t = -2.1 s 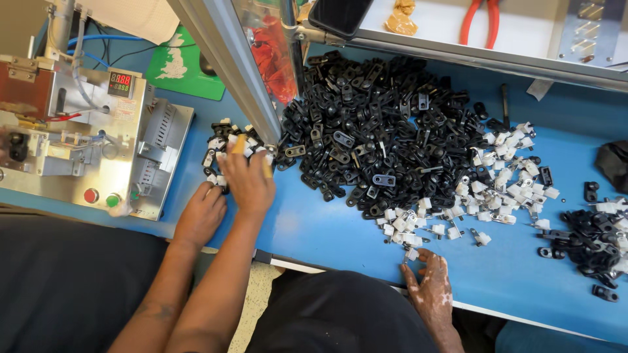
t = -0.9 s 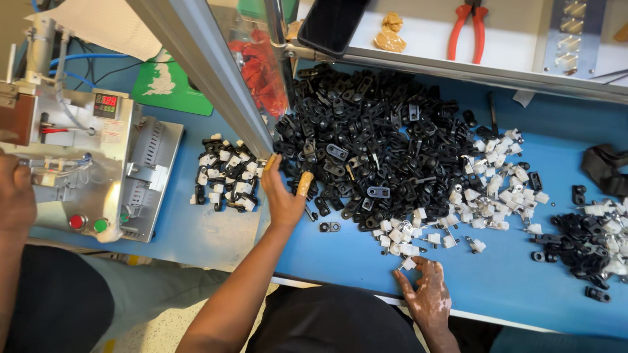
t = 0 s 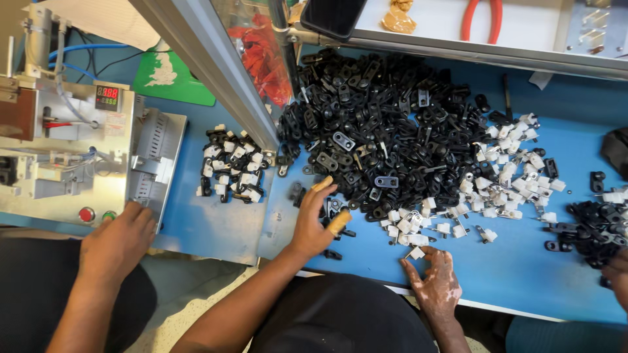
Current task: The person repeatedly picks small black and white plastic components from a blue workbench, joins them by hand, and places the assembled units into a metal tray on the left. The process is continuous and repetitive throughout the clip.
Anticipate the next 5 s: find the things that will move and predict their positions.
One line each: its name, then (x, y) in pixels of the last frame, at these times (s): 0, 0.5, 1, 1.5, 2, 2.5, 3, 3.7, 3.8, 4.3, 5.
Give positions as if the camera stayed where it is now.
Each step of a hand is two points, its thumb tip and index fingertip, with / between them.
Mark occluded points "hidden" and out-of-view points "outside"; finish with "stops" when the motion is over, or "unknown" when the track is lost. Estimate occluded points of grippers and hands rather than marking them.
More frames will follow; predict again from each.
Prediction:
white plastic block with metal pin: (416, 253) (416, 253) (416, 253) (416, 254) (417, 254) (417, 254) (435, 263) (396, 264) (399, 260) (407, 245) (419, 265)
black plastic link plate: hidden hidden hidden hidden hidden (383, 231) (354, 226) (366, 250) (371, 253) (385, 244) (394, 257)
left hand: (345, 216)/(333, 189) (285, 173)/(274, 159) (245, 156)/(229, 147) (278, 185)/(276, 176) (328, 220)/(324, 211) (367, 239)/(373, 231) (341, 234)/(349, 217) (366, 237)/(373, 253) (372, 237)/(380, 245) (378, 245)/(382, 218) (384, 251)/(385, 236)
right hand: (401, 263)/(425, 251) (400, 268)/(425, 251) (391, 257)/(402, 239) (386, 261)/(393, 244) (403, 263)/(408, 252) (404, 265)/(420, 253) (431, 268)/(431, 254) (393, 260)/(392, 251) (397, 255)/(394, 244) (394, 254)/(405, 232) (394, 267)/(415, 250)

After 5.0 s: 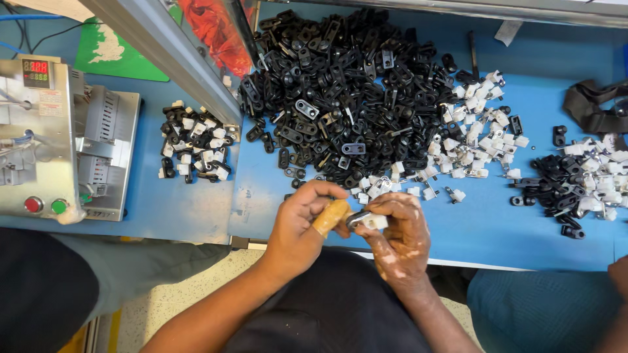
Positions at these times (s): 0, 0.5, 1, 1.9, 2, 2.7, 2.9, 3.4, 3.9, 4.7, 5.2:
white plastic block with metal pin: (375, 222) (361, 226) (367, 219) (358, 239) (358, 239) (240, 140) stops
black plastic link plate: (357, 220) (349, 222) (350, 208) (371, 221) (370, 222) hidden hidden hidden hidden hidden hidden
white plastic block with metal pin: hidden hidden hidden hidden hidden hidden (372, 204) (380, 210) (401, 208) (381, 255) (370, 218)
black plastic link plate: hidden hidden hidden hidden hidden hidden (324, 192) (322, 194) (333, 215) (350, 209) (352, 218)
left hand: (347, 215)/(348, 200) (339, 215)/(335, 199) (335, 212)/(335, 196) (351, 224)/(353, 207) (344, 219)/(347, 205) (259, 170)/(243, 157) (322, 215)/(327, 202) (318, 203)/(322, 182) (331, 209)/(336, 204) (341, 204)/(351, 196) (347, 207)/(357, 216)
right hand: (359, 230)/(377, 211) (350, 228)/(359, 217) (352, 218)/(360, 206) (341, 243)/(373, 230) (339, 248)/(375, 233) (379, 222)/(384, 204) (377, 212)/(382, 198) (377, 216)/(381, 202) (398, 215)/(406, 199) (368, 258)/(357, 247) (375, 223)/(375, 212)

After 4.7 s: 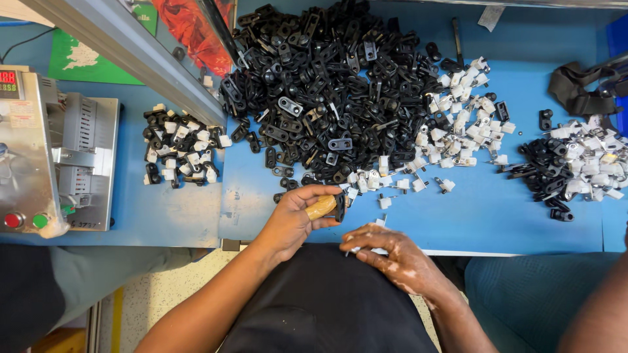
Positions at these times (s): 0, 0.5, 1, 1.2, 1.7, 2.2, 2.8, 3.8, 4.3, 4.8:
white plastic block with metal pin: (371, 250) (357, 214) (365, 203) (367, 201) (388, 217) (389, 229) (368, 221) (335, 250) (320, 225) hidden
black plastic link plate: (339, 206) (340, 215) (357, 210) (360, 204) (375, 222) (368, 232) (344, 216) (346, 230) (306, 219) hidden
left hand: (329, 201)/(339, 193) (335, 204)/(346, 213) (349, 218)/(353, 196) (344, 212)/(355, 179) (385, 206)/(384, 190) (348, 228)/(354, 210) (320, 228)/(330, 208) (324, 237)/(331, 220) (309, 216)/(311, 204) (238, 193)/(223, 175)
right hand: (358, 254)/(347, 244) (363, 219)/(362, 208) (368, 213)/(374, 196) (368, 213)/(378, 191) (378, 228)/(400, 211) (372, 239)/(395, 217) (345, 225)/(352, 214) (316, 262)/(348, 240) (321, 246)/(336, 209) (382, 227)/(376, 210)

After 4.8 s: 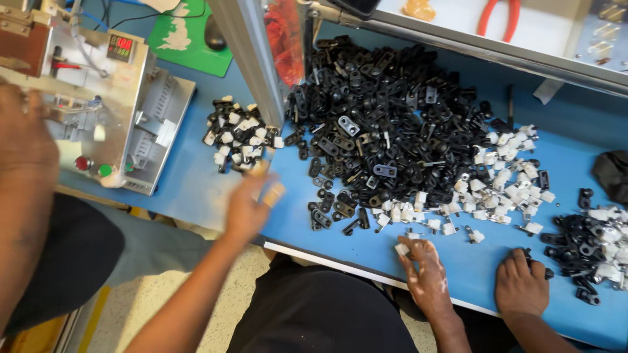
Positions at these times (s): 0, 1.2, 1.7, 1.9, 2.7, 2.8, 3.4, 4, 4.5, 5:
white plastic block with metal pin: (401, 249) (400, 238) (379, 241) (380, 236) (389, 229) (386, 229) (389, 250) (384, 258) (373, 257) (419, 253)
black plastic link plate: hidden (312, 269) (354, 243) (358, 242) (380, 233) (377, 234) (374, 256) (372, 260) (354, 246) (405, 238)
left hand: (281, 191)/(272, 171) (329, 286)/(331, 279) (345, 229)/(357, 229) (352, 224)/(363, 232) (374, 242)/(385, 219) (373, 236)/(382, 211) (383, 240)/(375, 228) (363, 256)/(363, 230) (336, 246)/(345, 231) (385, 257)/(392, 237)
right hand: (404, 261)/(401, 242) (392, 243)/(399, 232) (377, 247)/(383, 232) (379, 243)/(389, 230) (385, 235)/(395, 222) (381, 241)/(395, 225) (376, 259)/(402, 245) (372, 262)/(384, 242) (356, 254)/(364, 243) (406, 259)/(417, 240)

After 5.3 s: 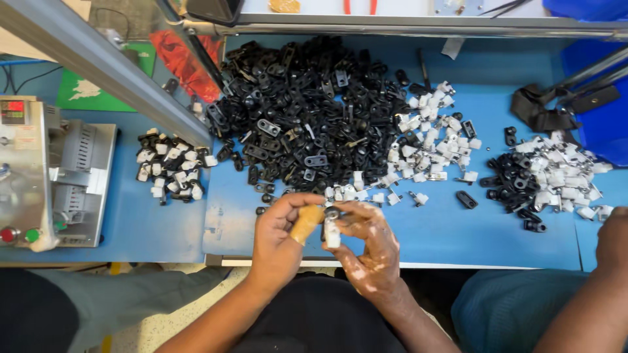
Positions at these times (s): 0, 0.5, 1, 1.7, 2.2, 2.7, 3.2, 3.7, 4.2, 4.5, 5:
white plastic block with metal pin: (332, 235) (303, 236) (296, 246) hidden hidden hidden hidden hidden hidden hidden hidden
black plastic link plate: (332, 215) (314, 216) (301, 228) hidden hidden hidden hidden hidden hidden hidden hidden
white plastic block with metal pin: hidden hidden hidden (357, 215) (360, 224) (358, 229) (359, 243) (360, 258) (328, 238) (314, 243) (310, 252)
black plastic link plate: hidden hidden hidden hidden (252, 228) (250, 224) (248, 226) (249, 236) (297, 240) (301, 250) (300, 254)
left hand: (316, 219)/(319, 201) (306, 216)/(303, 196) (283, 239)/(279, 229) (154, 196)/(145, 187) (256, 231)/(248, 220) (250, 237)/(250, 227) (250, 233)/(255, 216) (252, 242)/(257, 228) (285, 230)/(295, 223) (291, 237)/(305, 234) (298, 236)/(307, 243)
right hand: (329, 243)/(343, 224) (295, 242)/(313, 222) (290, 249)/(307, 230) (348, 221)/(356, 205) (359, 223)/(360, 220) (351, 233)/(353, 225) (337, 239)/(330, 223) (358, 262)/(358, 249) (327, 244)/(328, 230) (315, 250)/(318, 236) (322, 256)/(316, 251)

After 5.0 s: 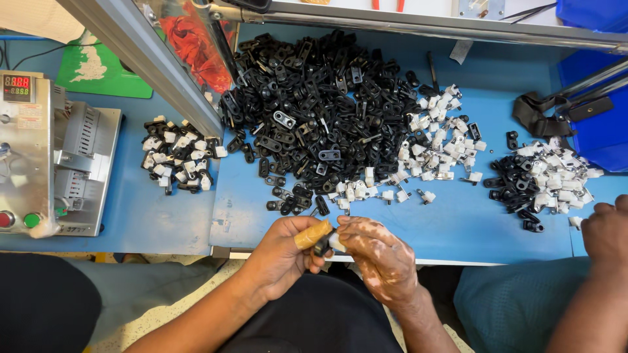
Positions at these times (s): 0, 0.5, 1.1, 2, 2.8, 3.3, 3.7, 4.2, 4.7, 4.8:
white plastic block with metal pin: (337, 241) (346, 224) (340, 227) (347, 224) (361, 225) (347, 220) (340, 231) (345, 243) (272, 216) (212, 188)
black plastic link plate: (322, 245) (337, 229) (331, 238) (336, 230) (348, 217) (340, 206) (349, 213) (347, 228) (264, 211) hidden
left hand: (319, 227)/(328, 234) (331, 239)/(333, 219) (323, 228)/(318, 218) (331, 221)/(326, 203) (330, 212)/(332, 194) (338, 204)/(333, 189) (334, 212)/(336, 198) (326, 224)/(336, 209) (268, 213)/(263, 200) (210, 187)/(202, 181)
right hand: (347, 246)/(344, 240) (348, 232)/(355, 217) (337, 242)/(348, 217) (340, 234)/(354, 215) (338, 229)/(346, 217) (342, 226)/(349, 209) (324, 240)/(353, 221) (322, 254)/(355, 237) (311, 239)/(319, 216) (339, 222)/(347, 210)

